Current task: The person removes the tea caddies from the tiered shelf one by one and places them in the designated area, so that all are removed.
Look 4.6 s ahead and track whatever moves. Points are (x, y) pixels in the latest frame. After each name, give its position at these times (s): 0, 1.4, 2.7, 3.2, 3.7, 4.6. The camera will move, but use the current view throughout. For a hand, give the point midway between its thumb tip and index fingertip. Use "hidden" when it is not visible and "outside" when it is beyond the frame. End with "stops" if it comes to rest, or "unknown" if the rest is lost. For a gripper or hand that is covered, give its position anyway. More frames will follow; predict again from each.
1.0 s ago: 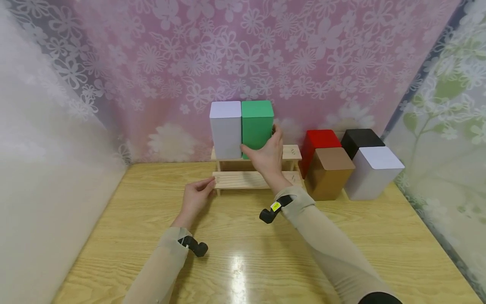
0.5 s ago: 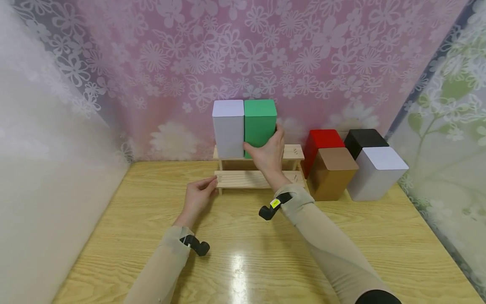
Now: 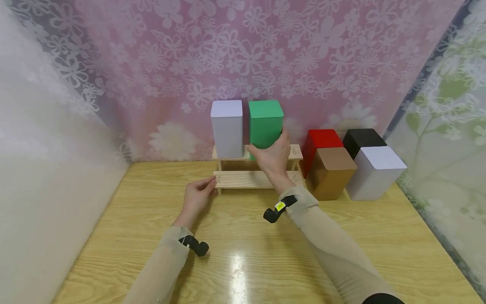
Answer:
green tea caddy: (266, 128) (373, 130) (420, 186) (408, 201) (398, 204) (392, 199)
right hand: (269, 134) (373, 141) (418, 199) (410, 211) (400, 212) (397, 208)

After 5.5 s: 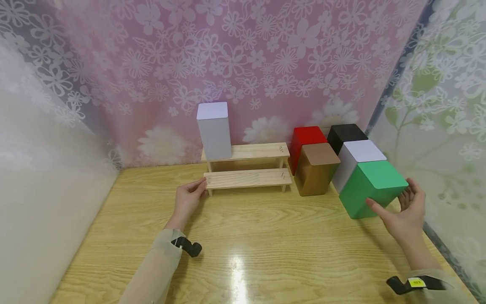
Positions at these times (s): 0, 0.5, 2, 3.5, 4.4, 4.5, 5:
white tea caddy: (215, 131) (215, 131) (215, 131) (217, 127) (261, 120) (268, 121) (299, 124)
right hand: (393, 189) (388, 163) (243, 136) (217, 125) (264, 116) (270, 117) (301, 125)

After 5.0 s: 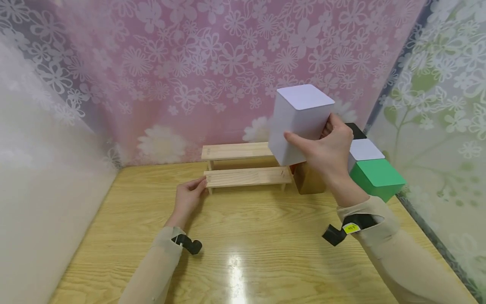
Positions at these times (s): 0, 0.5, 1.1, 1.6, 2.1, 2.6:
white tea caddy: (299, 124) (327, 136) (345, 159) (339, 183) (331, 195) (331, 191)
right hand: (302, 125) (331, 137) (349, 162) (343, 187) (338, 198) (338, 196)

